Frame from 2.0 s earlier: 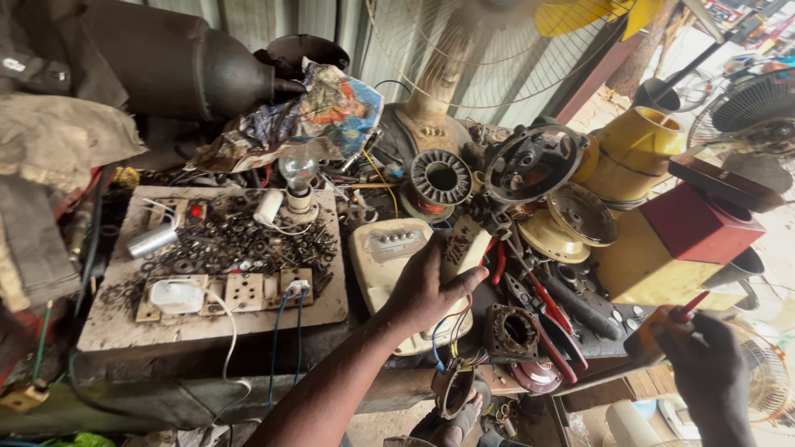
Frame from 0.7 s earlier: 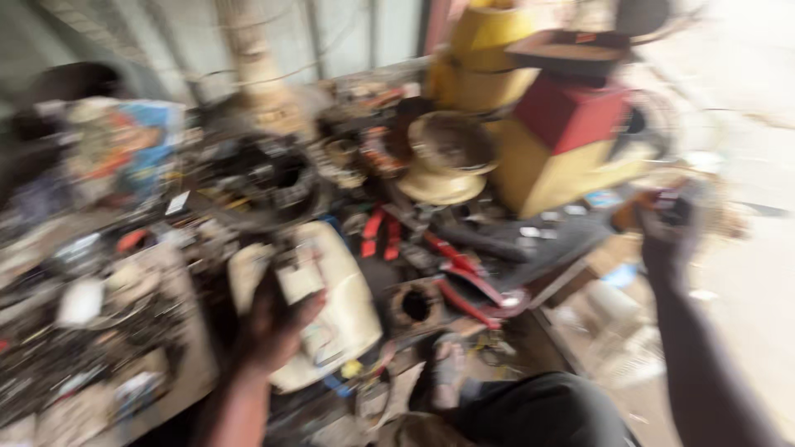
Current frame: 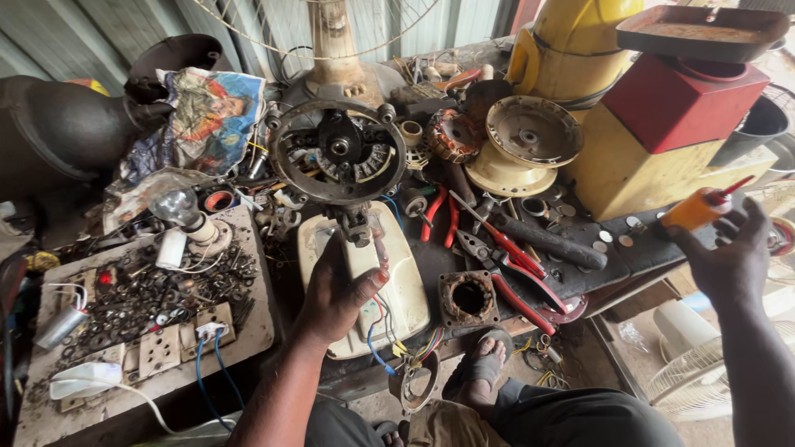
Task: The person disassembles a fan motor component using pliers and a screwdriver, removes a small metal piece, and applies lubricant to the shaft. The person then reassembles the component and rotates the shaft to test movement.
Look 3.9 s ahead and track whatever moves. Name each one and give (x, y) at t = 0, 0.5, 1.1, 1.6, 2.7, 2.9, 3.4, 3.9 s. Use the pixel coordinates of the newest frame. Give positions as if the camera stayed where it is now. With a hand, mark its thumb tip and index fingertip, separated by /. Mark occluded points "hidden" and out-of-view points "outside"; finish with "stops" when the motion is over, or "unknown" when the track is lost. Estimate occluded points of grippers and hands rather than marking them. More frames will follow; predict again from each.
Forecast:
cream table fan body with round motor housing: (358, 242) (362, 247) (354, 253) (340, 284) (340, 284) (361, 272) (369, 257) (368, 248)
orange oil bottle with red nozzle: (697, 210) (671, 239) stops
red-handled combination pliers: (507, 278) (507, 278) (560, 313) (521, 354) (478, 291) (445, 324) (432, 290) (444, 280)
left hand: (383, 275)/(378, 237) (383, 274)/(372, 235) (382, 285)/(372, 248) (296, 224)/(232, 112) (377, 316)/(321, 257) (392, 291)/(348, 227) (401, 290)/(364, 208) (401, 285)/(367, 210)
right hand: (672, 234)/(747, 206) (541, 346)/(545, 293) (565, 338)/(570, 304) (513, 385)/(492, 347) (492, 340)/(467, 310) (477, 362)/(426, 342) (481, 327)/(453, 325) (470, 317)/(446, 298)

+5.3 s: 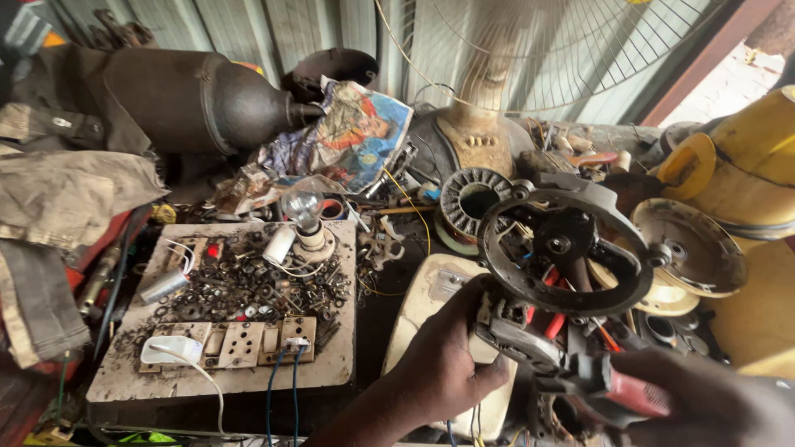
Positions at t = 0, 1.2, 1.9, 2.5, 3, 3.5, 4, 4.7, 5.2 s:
cream table fan body with round motor housing: (503, 317) (485, 313) (498, 381) (486, 371) (478, 367) (480, 361) (474, 356) (484, 356) (474, 350)
red-handled combination pliers: (581, 372) (576, 335) (574, 345) (578, 346) (541, 371) (574, 355) (537, 368) (565, 352) (569, 345)
left hand: (509, 363)/(501, 278) (506, 351)/(487, 276) (641, 320)/(624, 149) (652, 309)/(622, 162) (644, 309)/(618, 168) (635, 300)/(603, 162) (629, 291)/(606, 159) (640, 295)/(612, 145) (621, 259)/(573, 165)
right hand: (618, 433)/(586, 376) (669, 392)/(623, 340) (652, 414)/(600, 335) (660, 414)/(610, 332) (573, 446)/(524, 381) (628, 421)/(594, 361) (571, 444)/(531, 394) (625, 418)/(587, 339) (620, 416)/(578, 361)

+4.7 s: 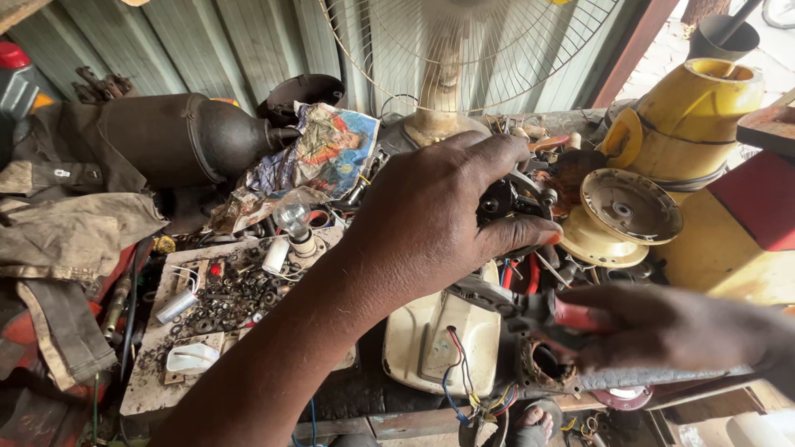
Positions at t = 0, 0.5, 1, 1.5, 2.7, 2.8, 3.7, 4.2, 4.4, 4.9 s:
cream table fan body with round motor housing: (452, 304) (449, 306) (449, 311) (444, 316) (447, 311) (448, 311) (437, 310) (426, 318) (428, 317) (438, 318)
red-handled combination pliers: (538, 313) (541, 315) (500, 336) (547, 305) (504, 337) (515, 335) (521, 364) (530, 301) (565, 388) (565, 388)
left hand: (560, 241)/(529, 132) (551, 219)/(509, 151) (552, 228)/(511, 149) (567, 232)/(523, 140) (564, 226)/(509, 161) (567, 223)/(519, 152) (558, 214)/(510, 154) (556, 224)/(506, 161) stops
right hand: (590, 358)/(556, 300) (581, 354)/(548, 318) (508, 374)/(466, 344) (621, 326)/(589, 298) (523, 369)/(483, 342) (539, 362)/(497, 333) (607, 368)/(572, 340) (556, 291)/(587, 257) (546, 288)/(580, 263) (469, 281)/(488, 285)

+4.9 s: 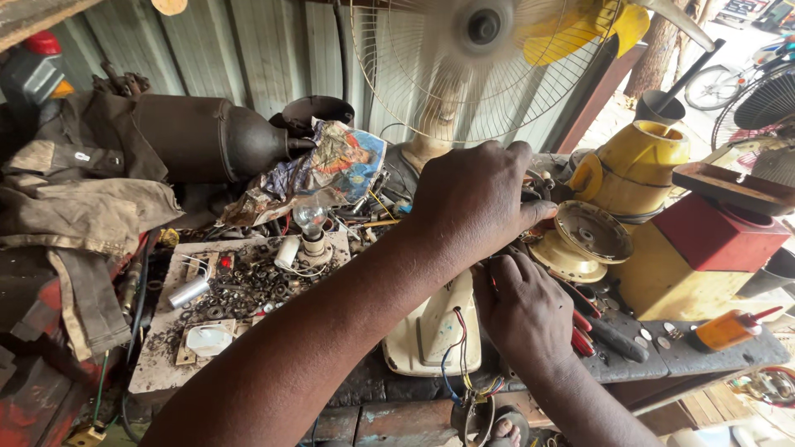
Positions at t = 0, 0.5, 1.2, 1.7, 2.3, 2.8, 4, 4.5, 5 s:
cream table fan body with round motor housing: (452, 296) (451, 294) (452, 295) (452, 292) (451, 296) (450, 300) (448, 306) (447, 304) (446, 313)
left hand: (552, 217)/(514, 170) (554, 215)/(515, 167) (557, 219)/(512, 170) (549, 230)/(512, 169) (552, 226)/(519, 163) (553, 222)/(515, 166) (555, 201)/(494, 162) (566, 206)/(518, 162) (568, 207)/(523, 176)
right hand: (476, 268)/(492, 271) (478, 280)/(489, 265) (477, 275)/(485, 265) (454, 275)/(476, 224) (449, 253)/(470, 223) (458, 253)/(473, 222) (451, 250)/(468, 225) (453, 250)/(474, 223) (454, 248)/(483, 220)

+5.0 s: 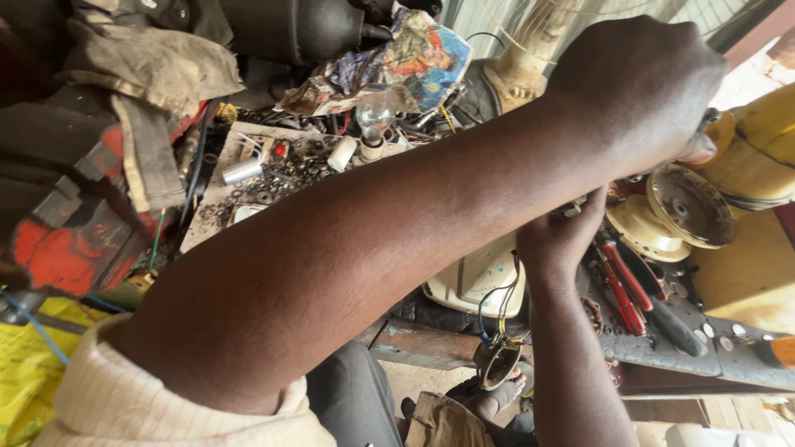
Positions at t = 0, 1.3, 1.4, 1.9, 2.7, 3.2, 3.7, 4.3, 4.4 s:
cream table fan body with round motor housing: (503, 248) (501, 252) (501, 252) (524, 211) (524, 211) (523, 203) (522, 197) (510, 194) (506, 193)
left hand: (713, 153)/(662, 101) (703, 154)/(671, 103) (708, 157)/(660, 101) (728, 133)/(624, 102) (502, 186)/(497, 158) (556, 221)/(537, 169) (558, 196)/(552, 180) (534, 193)/(528, 161) (529, 191)/(523, 161)
right hand: (532, 179)/(578, 153) (534, 181)/(574, 156) (535, 187)/(573, 155) (535, 293)/(640, 246) (604, 384)/(662, 361) (629, 365)/(692, 338) (592, 360)/(645, 330) (571, 355)/(597, 332) (577, 350)/(609, 329)

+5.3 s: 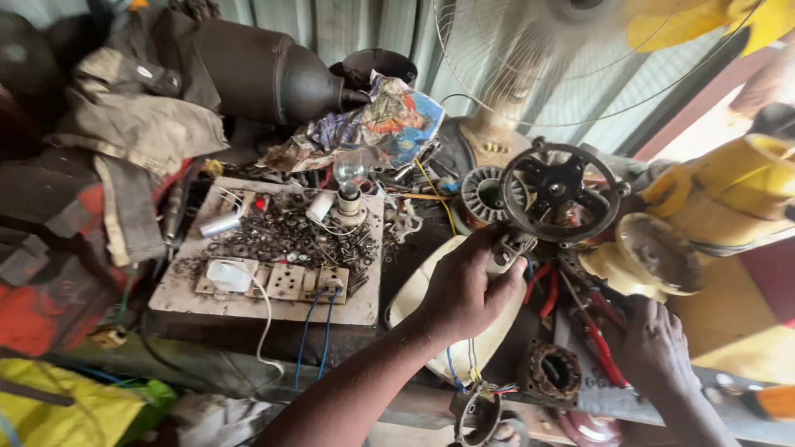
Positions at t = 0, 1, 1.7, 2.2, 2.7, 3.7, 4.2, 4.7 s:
cream table fan body with round motor housing: (499, 261) (505, 254) (507, 247) (510, 248) (507, 249) (503, 254) stops
red-handled combination pliers: (594, 296) (593, 313) (616, 302) (622, 306) (565, 311) (513, 305) (587, 298) (528, 300)
left hand: (522, 264)/(517, 234) (515, 275)/(514, 220) (521, 274)/(511, 217) (523, 274)/(511, 218) (517, 281)/(515, 221) (483, 247)/(499, 243) (482, 250)/(496, 242) (488, 253)/(499, 246)
right hand: (603, 324)/(634, 299) (641, 370)/(636, 342) (685, 375)/(660, 325) (701, 371)/(669, 314) (590, 363)/(573, 326) (506, 368)/(482, 325) (615, 375)/(590, 336) (534, 376)/(507, 320)

